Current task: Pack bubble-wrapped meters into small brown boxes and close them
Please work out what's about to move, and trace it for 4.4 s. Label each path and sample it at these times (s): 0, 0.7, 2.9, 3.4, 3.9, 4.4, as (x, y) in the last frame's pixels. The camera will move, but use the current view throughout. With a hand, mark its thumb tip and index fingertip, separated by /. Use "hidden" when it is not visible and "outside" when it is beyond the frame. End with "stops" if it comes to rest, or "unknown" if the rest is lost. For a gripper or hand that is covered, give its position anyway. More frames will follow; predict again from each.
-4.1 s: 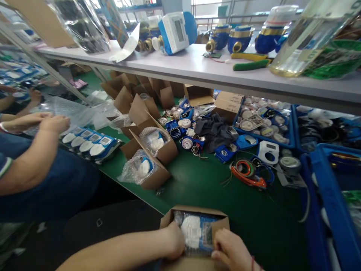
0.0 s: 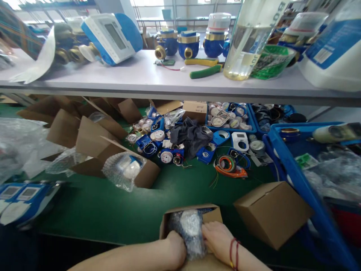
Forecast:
small brown cardboard box: (192, 237) (192, 235) (265, 209) stops
small brown cardboard box: (133, 166) (133, 166) (179, 230) (171, 242) (173, 244) (161, 246)
bubble-wrapped meter: (125, 169) (125, 169) (170, 227) (172, 228) (168, 231) (166, 235)
left hand: (183, 268)/(180, 270) (165, 259)/(169, 244) outside unknown
right hand: (210, 244)/(207, 238) (226, 257)/(221, 247) (206, 197)/(200, 193) (193, 217)/(204, 215) (185, 239)/(182, 226) (203, 238)/(192, 241)

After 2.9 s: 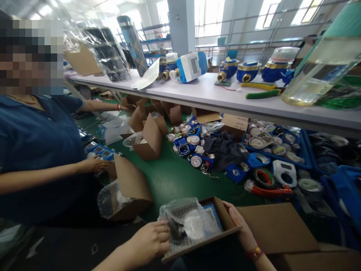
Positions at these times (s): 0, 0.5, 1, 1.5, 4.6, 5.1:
small brown cardboard box: (202, 228) (191, 235) (190, 240) (183, 229) hidden (311, 244)
small brown cardboard box: (130, 192) (130, 192) (130, 192) (130, 192) (132, 187) (192, 228)
bubble-wrapped meter: (192, 224) (192, 225) (185, 227) (185, 225) hidden hidden
bubble-wrapped meter: (113, 199) (113, 199) (113, 199) (113, 199) (108, 202) (178, 217)
right hand: (234, 212)/(226, 206) (217, 225)/(227, 230) (202, 245)/(201, 230) (224, 250)/(212, 247) unknown

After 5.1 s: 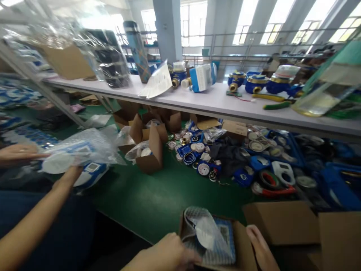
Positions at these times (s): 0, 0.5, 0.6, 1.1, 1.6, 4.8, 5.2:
small brown cardboard box: (217, 242) (212, 248) (214, 250) (214, 245) (219, 249) hidden hidden
small brown cardboard box: (150, 152) (150, 152) (150, 152) (150, 152) (150, 152) (209, 260) (213, 263)
bubble-wrapped meter: (208, 235) (210, 241) (212, 243) (215, 225) hidden hidden hidden
bubble-wrapped meter: (139, 152) (139, 152) (139, 152) (139, 152) (139, 152) (205, 249) (213, 242)
left hand: (191, 263)/(203, 260) (193, 264)/(195, 263) (196, 254)/(195, 257) (192, 240)/(196, 232) (209, 227)/(210, 224) unknown
right hand: (251, 233)/(246, 231) (230, 263)/(224, 264) (232, 264)/(224, 266) outside/(247, 268) (236, 247)/(234, 230) (226, 267)/(226, 268) (233, 264)/(229, 266)

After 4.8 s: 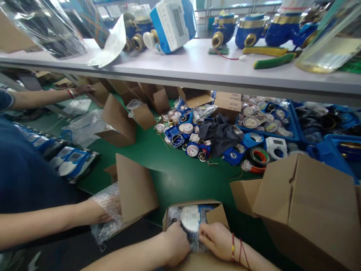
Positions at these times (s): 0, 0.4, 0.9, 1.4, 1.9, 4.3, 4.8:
small brown cardboard box: (195, 230) (198, 231) (197, 226) (197, 226) (199, 228) (222, 171) (222, 171)
small brown cardboard box: (133, 194) (133, 194) (133, 194) (133, 194) (133, 194) (195, 234) (191, 223)
bubble-wrapped meter: (191, 222) (198, 216) hidden hidden hidden hidden hidden
bubble-wrapped meter: (107, 213) (107, 213) (107, 213) (107, 213) (107, 213) (189, 231) (185, 221)
right hand: (204, 240)/(203, 241) (210, 238)/(207, 240) (218, 216)/(221, 203) (215, 221)/(210, 206) (214, 220)/(208, 200) (225, 216)/(224, 223) (194, 238)/(195, 240)

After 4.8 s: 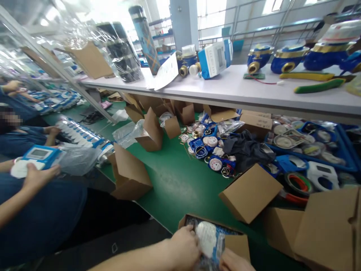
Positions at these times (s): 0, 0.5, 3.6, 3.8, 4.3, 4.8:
small brown cardboard box: (214, 245) (211, 251) (219, 187) stops
small brown cardboard box: (130, 175) (130, 175) (150, 176) (150, 174) (148, 178) (184, 207)
bubble-wrapped meter: (208, 239) (212, 246) hidden hidden hidden hidden
bubble-wrapped meter: hidden hidden hidden hidden (134, 189) (168, 208)
left hand: (199, 258)/(196, 256) (182, 270)/(198, 251) (147, 191)/(147, 186) (149, 193)/(152, 187) (148, 195)/(151, 187) (156, 241)/(166, 233)
right hand: (219, 262)/(219, 265) outside (164, 189)/(166, 183) (163, 191)/(166, 186) (164, 177)/(169, 173) (199, 185)/(196, 181)

